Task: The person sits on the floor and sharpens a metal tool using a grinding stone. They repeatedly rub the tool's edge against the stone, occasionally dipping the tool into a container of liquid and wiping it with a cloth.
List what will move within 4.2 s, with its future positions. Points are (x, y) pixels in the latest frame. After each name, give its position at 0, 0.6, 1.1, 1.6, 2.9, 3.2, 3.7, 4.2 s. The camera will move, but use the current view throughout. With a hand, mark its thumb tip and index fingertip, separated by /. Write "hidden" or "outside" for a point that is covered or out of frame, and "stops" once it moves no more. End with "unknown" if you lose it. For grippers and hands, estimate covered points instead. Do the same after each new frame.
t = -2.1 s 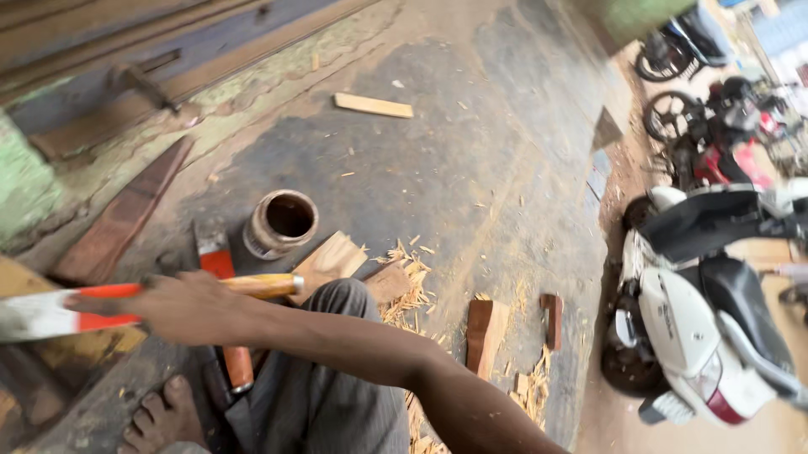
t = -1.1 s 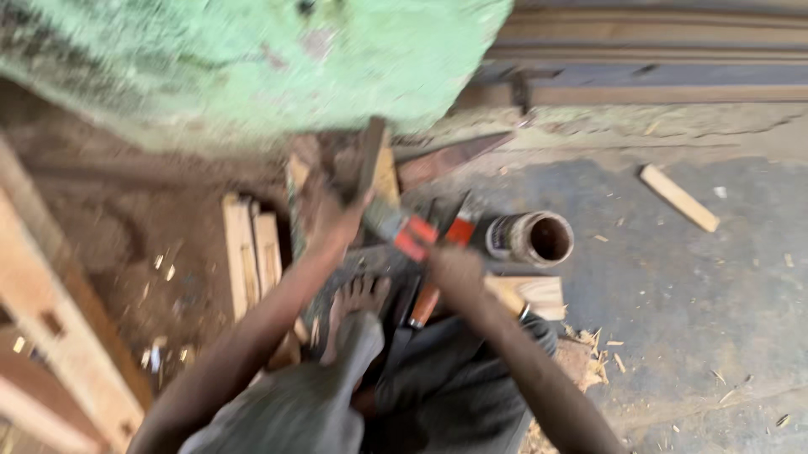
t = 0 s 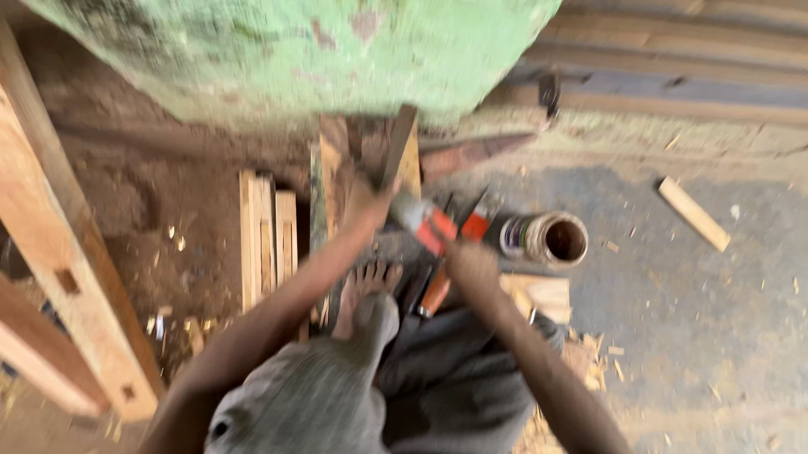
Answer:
wide orange chisel with yellow wooden handle: (443, 238) (433, 256) (404, 234) (398, 246) (399, 246) (400, 245) (401, 246) (466, 215)
left hand: (404, 172)/(354, 149) (382, 199)/(334, 176) (369, 184)/(361, 172) (367, 196)/(354, 180) (368, 199)/(362, 177) (368, 191)/(372, 168) (365, 195)/(358, 185) (394, 214)/(378, 192)
right hand: (452, 248)/(433, 211) (441, 269)/(420, 228) (409, 228)/(399, 250) (405, 244)/(397, 268) (405, 245)/(394, 265) (404, 246)/(395, 267) (406, 243)/(396, 262) (465, 207)/(449, 219)

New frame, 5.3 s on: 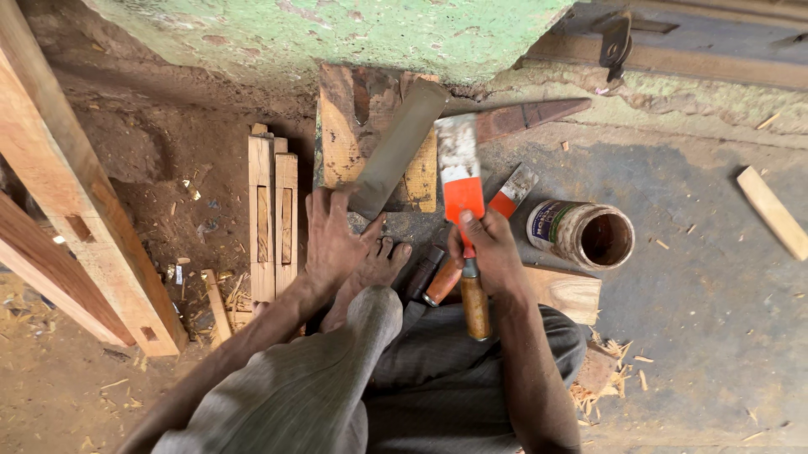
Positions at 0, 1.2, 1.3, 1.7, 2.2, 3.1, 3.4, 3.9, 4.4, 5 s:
wide orange chisel with yellow wooden handle: (466, 214) (474, 202) (471, 206) (492, 140) (483, 153) (473, 228) (501, 120) (473, 168) (468, 199) (472, 165)
long grey sharpening stone: (398, 148) (274, 157) stops
left hand: (380, 223)/(351, 186) (460, 228)/(463, 161) (461, 240)/(465, 164) (476, 172)/(481, 123) (471, 175)/(474, 126) (464, 240)/(465, 197) (492, 155)/(492, 105) (470, 201)/(473, 152) (457, 222)/(466, 170) (469, 192)/(469, 146)
right hand: (463, 210)/(451, 222) (539, 279)/(548, 235) (537, 276)/(545, 237) (563, 204)/(568, 168) (556, 218)/(558, 181) (559, 277)/(553, 243) (585, 193)/(590, 157) (529, 256)/(534, 231) (520, 272)/(534, 272) (533, 254)/(539, 232)

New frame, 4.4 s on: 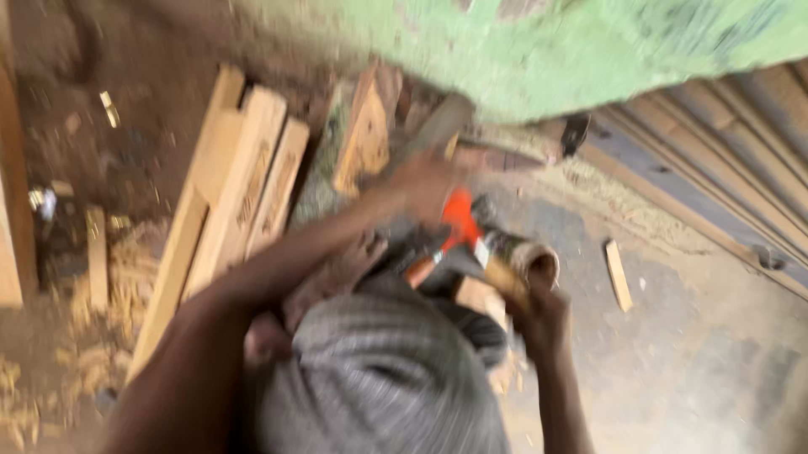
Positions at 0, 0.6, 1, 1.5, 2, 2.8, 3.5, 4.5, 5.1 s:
wide orange chisel with yellow wooden handle: (465, 222) (475, 196) (446, 267) (462, 248) (488, 214) (496, 211) (518, 183) (490, 192) (483, 187)
left hand: (448, 239)/(461, 197) (464, 216)/(466, 179) (434, 266)/(443, 240) (451, 253)/(463, 210) (475, 233)/(484, 188) (463, 213)/(488, 183) (486, 190)/(509, 162) (490, 202)/(472, 186) (494, 186)/(455, 173)
right hand: (503, 287)/(509, 289) (517, 274)/(520, 258) (496, 321)/(495, 298) (514, 303)/(513, 283) (549, 279)/(551, 253) (553, 269)/(555, 242) (570, 256)/(575, 228) (519, 274)/(523, 260) (513, 268)/(518, 251)

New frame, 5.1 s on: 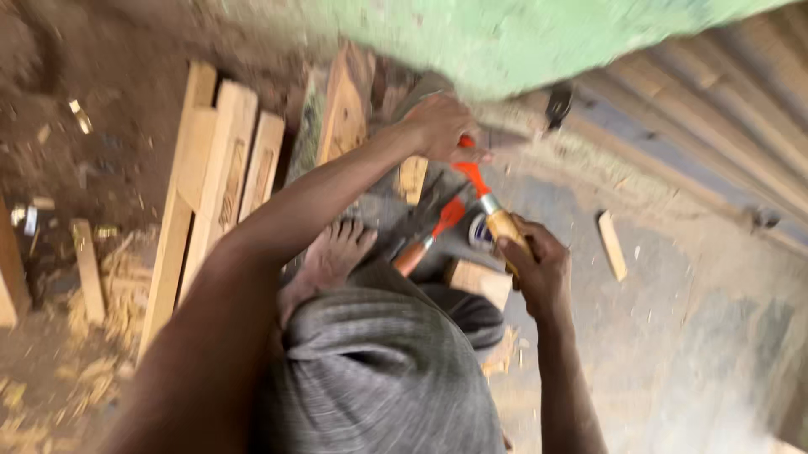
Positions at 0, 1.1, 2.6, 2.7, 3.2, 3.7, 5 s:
wide orange chisel with yellow wooden handle: (471, 169) (482, 164) (451, 226) (464, 198) (452, 226) (459, 227) (451, 214)
long grey sharpening stone: (410, 111) (410, 111) (410, 111) (410, 111) (410, 111) (410, 111) (453, 142)
left hand: (481, 167)/(442, 157) (486, 171)/(464, 152) (449, 245)/(446, 204) (457, 222)/(456, 175) (446, 246)/(443, 203) (449, 236)/(453, 186) (386, 209)/(365, 163)
right hand: (505, 248)/(509, 231) (525, 249)/(529, 228) (520, 270)/(519, 240) (531, 251)/(531, 223) (518, 276)/(517, 245) (519, 281)/(520, 249) (428, 245)/(434, 230)

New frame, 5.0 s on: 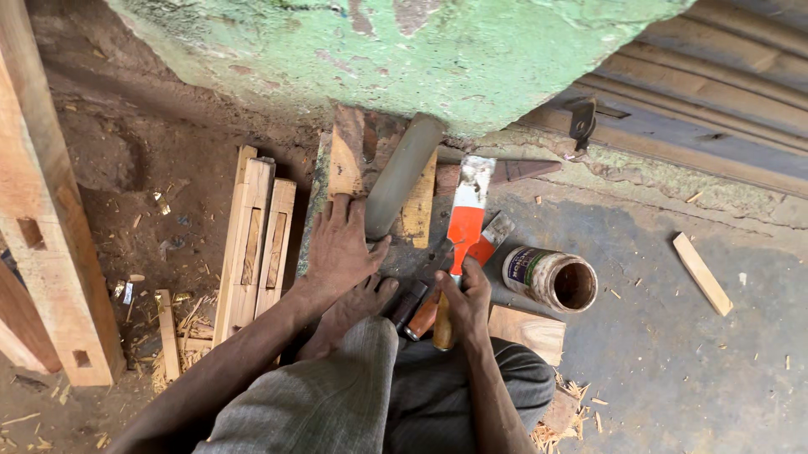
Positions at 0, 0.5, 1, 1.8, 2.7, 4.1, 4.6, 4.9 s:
wide orange chisel with yellow wooden handle: (462, 240) (461, 239) (459, 238) (533, 287) (585, 278) (402, 255) (403, 262) (403, 266)
long grey sharpening stone: (401, 177) (388, 171) (399, 166) (399, 152) (408, 144) stops
left hand: (385, 244)/(357, 202) (359, 227)/(343, 190) (386, 230)/(371, 195) (390, 219)/(375, 191) (371, 183)/(352, 182) (383, 173)/(374, 193) (400, 181)/(382, 194) (404, 178)/(382, 206)
right hand: (440, 275)/(447, 258) (439, 274)/(445, 254) (437, 274)/(444, 254) (521, 306)/(511, 297) (615, 284)/(607, 277) (386, 292)/(390, 278) (385, 297)/(394, 295) (387, 298)/(395, 292)

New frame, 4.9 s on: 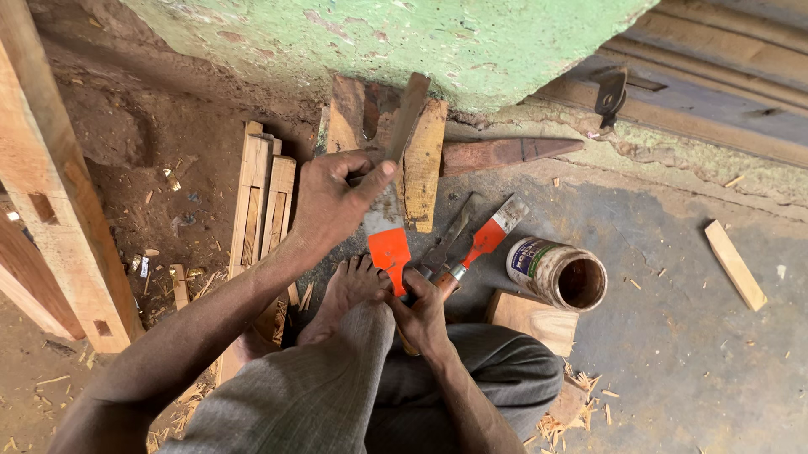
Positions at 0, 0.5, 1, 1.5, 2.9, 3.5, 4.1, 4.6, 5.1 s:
wide orange chisel with yellow wooden handle: (393, 262) (399, 259) (396, 267) (387, 275) (447, 202) (452, 210) (445, 217) (467, 203) (473, 180)
left hand: (390, 168)/(367, 199) (373, 180)/(367, 196) (370, 175)/(366, 194) (348, 158)/(354, 190) (420, 227)/(404, 145) (417, 223)/(411, 149) (410, 222)/(411, 159) (430, 213)/(426, 153) (437, 195)/(434, 125)
right hand: (378, 293)/(386, 286) (384, 292)/(388, 283) (394, 299)/(388, 293) (409, 284)/(382, 267) (437, 220)/(439, 200) (440, 220)/(442, 205) (436, 228)/(429, 197) (457, 218)/(456, 193) (462, 200)/(459, 160)

